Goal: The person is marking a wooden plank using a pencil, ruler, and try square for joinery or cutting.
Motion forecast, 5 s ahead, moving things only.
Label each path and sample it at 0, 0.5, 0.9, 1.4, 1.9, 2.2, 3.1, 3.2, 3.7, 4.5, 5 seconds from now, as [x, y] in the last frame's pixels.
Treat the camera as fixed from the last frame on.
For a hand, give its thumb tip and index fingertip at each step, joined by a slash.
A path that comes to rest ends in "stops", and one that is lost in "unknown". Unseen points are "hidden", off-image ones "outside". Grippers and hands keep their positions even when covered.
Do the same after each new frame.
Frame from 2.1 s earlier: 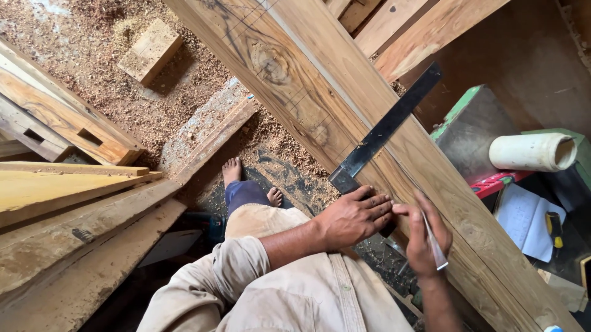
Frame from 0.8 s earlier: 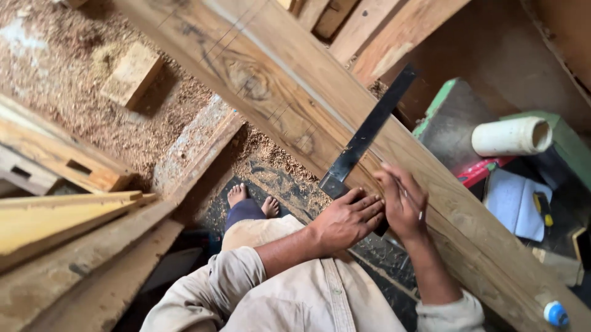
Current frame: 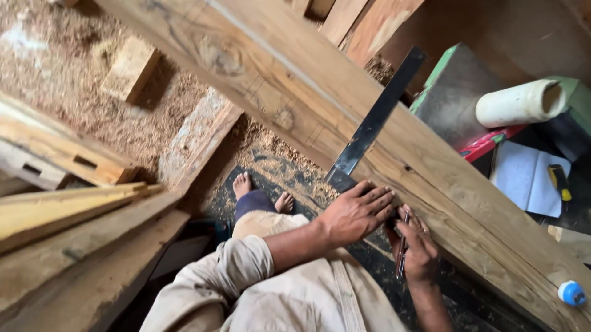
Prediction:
black metal try square: [368, 131] [368, 129] [372, 126] [376, 118] [369, 123] [369, 126] [372, 128] [372, 128] [371, 128] [379, 115] [371, 130]
thin shiny pencil: [403, 244] [404, 242] [410, 175] [357, 143] [366, 159] [410, 230] [408, 245] [409, 245] [402, 170] [370, 135] [412, 174]
left hand: [378, 219]/[392, 201] [379, 218]/[392, 200] [379, 219]/[388, 205] [376, 218]/[384, 209] [369, 218]/[376, 213] [378, 218]/[391, 200] [380, 221]/[393, 204] [380, 222]/[393, 204] [380, 221]/[386, 209] [379, 221]/[388, 211] [381, 221]/[391, 208]
right hand: [391, 224]/[399, 221] [391, 223]/[399, 219] [376, 169]/[372, 164] [338, 141]/[346, 142] [340, 160]/[340, 155] [398, 211]/[401, 204] [395, 231]/[403, 228] [395, 231]/[403, 226] [373, 168]/[368, 166] [342, 145]/[347, 146] [391, 159]/[387, 151]

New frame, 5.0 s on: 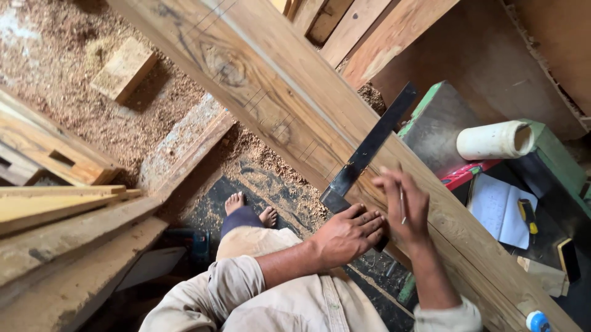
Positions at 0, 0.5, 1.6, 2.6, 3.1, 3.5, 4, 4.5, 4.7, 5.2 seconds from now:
black metal try square: [365, 153] [375, 160] [374, 157] [380, 152] [379, 150] [377, 150] [379, 157] stops
thin shiny pencil: [402, 198] [402, 274] [402, 270] [377, 173] [362, 172] [349, 181] [406, 266] stops
left hand: [368, 241]/[379, 229] [379, 251]/[390, 234] [376, 246]/[388, 229] [376, 246]/[385, 232] [376, 244]/[386, 233] [373, 245]/[380, 239] [380, 245]/[392, 228] stops
right hand: [383, 183]/[379, 175] [390, 257]/[400, 257] [386, 255]/[398, 254] [356, 176]/[355, 178] [345, 167]/[351, 171] [334, 180]/[341, 181] [395, 247]/[402, 239] [389, 251]/[401, 247] stops

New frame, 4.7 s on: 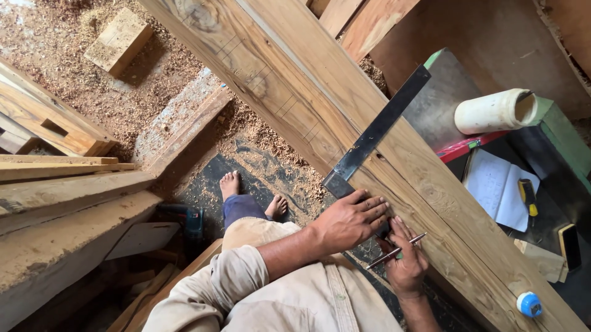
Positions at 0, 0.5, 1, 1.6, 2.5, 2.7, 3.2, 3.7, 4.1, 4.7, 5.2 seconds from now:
black metal try square: [370, 138] [370, 139] [369, 142] [375, 131] [387, 153] [388, 153] [389, 154] [387, 154] [390, 148] [387, 146] [386, 152]
thin shiny pencil: [395, 252] [395, 252] [390, 169] [354, 147] [409, 267] [411, 268] [411, 269] [447, 229] [384, 167] [375, 168] [415, 185]
left hand: [371, 229]/[383, 215] [372, 229]/[383, 216] [371, 230]/[379, 220] [369, 230]/[377, 220] [369, 263]/[401, 230] [377, 256]/[401, 230] [384, 248]/[400, 231] [386, 245]/[400, 229] [382, 246]/[394, 233] stops
right hand: [380, 239]/[393, 235] [380, 238]/[393, 235] [364, 170]/[361, 174] [337, 149]/[340, 151] [396, 254]/[408, 254] [398, 253]/[409, 256] [397, 254]/[409, 257] [426, 213]/[411, 202] [358, 170]/[360, 174] [358, 165]/[357, 167] [385, 180]/[382, 174]

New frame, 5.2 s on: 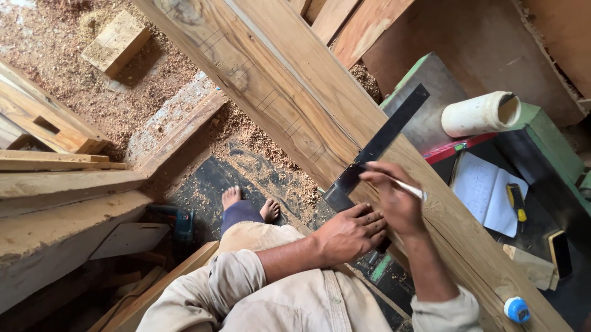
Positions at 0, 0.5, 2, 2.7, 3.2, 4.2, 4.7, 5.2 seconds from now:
black metal try square: [371, 151] [376, 152] [378, 145] [378, 144] [373, 146] [384, 159] [384, 161] [391, 150]
thin shiny pencil: [399, 184] [396, 261] [379, 167] [370, 158] [403, 235] [409, 271] [421, 215] [382, 166]
left hand: [369, 244]/[380, 232] [375, 244]/[389, 226] [373, 239]/[384, 226] [371, 238]/[382, 227] [373, 237]/[383, 223] [385, 249]/[397, 234] [385, 249]/[396, 236] [382, 249]/[392, 237]
right hand: [370, 179]/[367, 173] [387, 253]/[396, 241] [355, 169]/[355, 172] [346, 160]/[349, 163] [392, 215]/[396, 207] [395, 258]/[406, 259] [398, 207]/[389, 201] [357, 172]/[361, 174]

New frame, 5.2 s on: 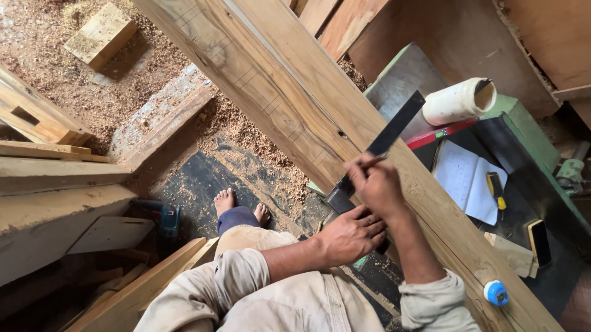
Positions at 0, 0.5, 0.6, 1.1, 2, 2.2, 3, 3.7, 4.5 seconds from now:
black metal try square: [379, 147] [373, 151] [373, 155] [388, 162] [382, 157] [382, 158] [387, 150] [387, 157] [379, 161]
thin shiny pencil: [369, 162] [371, 179] [397, 201] [414, 274] [409, 270] [409, 271] [377, 168] [369, 184] [401, 267]
left hand: [370, 244]/[379, 233] [368, 246]/[377, 240] [372, 245]/[380, 236] [387, 253]/[403, 236] [382, 247]/[396, 231] [382, 247]/[396, 232] [379, 248]/[389, 238] [378, 253]/[388, 246] [382, 248]/[398, 230]
right hand: [345, 167]/[349, 170] [349, 182]/[349, 180] [376, 188]/[373, 183] [398, 258]/[412, 259] [392, 254]/[405, 254] [393, 255]/[406, 254] [351, 176]/[353, 179] [347, 185]/[356, 187] [390, 253]/[402, 254]

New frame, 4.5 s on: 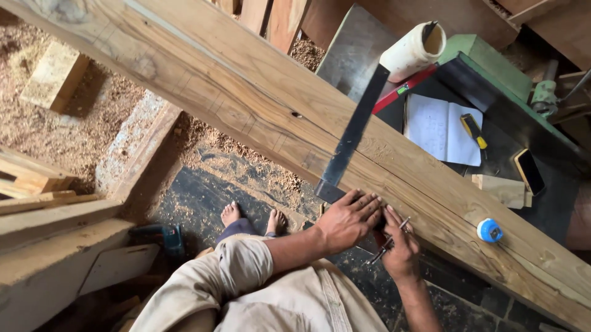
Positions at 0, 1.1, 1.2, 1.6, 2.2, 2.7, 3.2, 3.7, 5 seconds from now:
black metal try square: [349, 141] [350, 137] [351, 137] [354, 130] [356, 127] [354, 135] [357, 137] [357, 136] [359, 130]
thin shiny pencil: [390, 241] [425, 214] [413, 194] [353, 146] [355, 140] [393, 189] [404, 244] [405, 244] [359, 145]
left hand: [368, 226]/[381, 205] [367, 224]/[377, 207] [368, 223]/[377, 208] [368, 222]/[375, 210] [368, 222]/[376, 209] [370, 223]/[373, 214] [374, 224]/[387, 205] [375, 222]/[387, 203] [372, 222]/[381, 210]
right hand: [377, 229]/[387, 227] [405, 198]/[396, 184] [392, 182]/[379, 173] [327, 156]/[332, 159] [328, 151]/[334, 154] [371, 172]/[369, 167] [392, 231]/[396, 223] [388, 230]/[396, 226] [335, 154]/[340, 155]

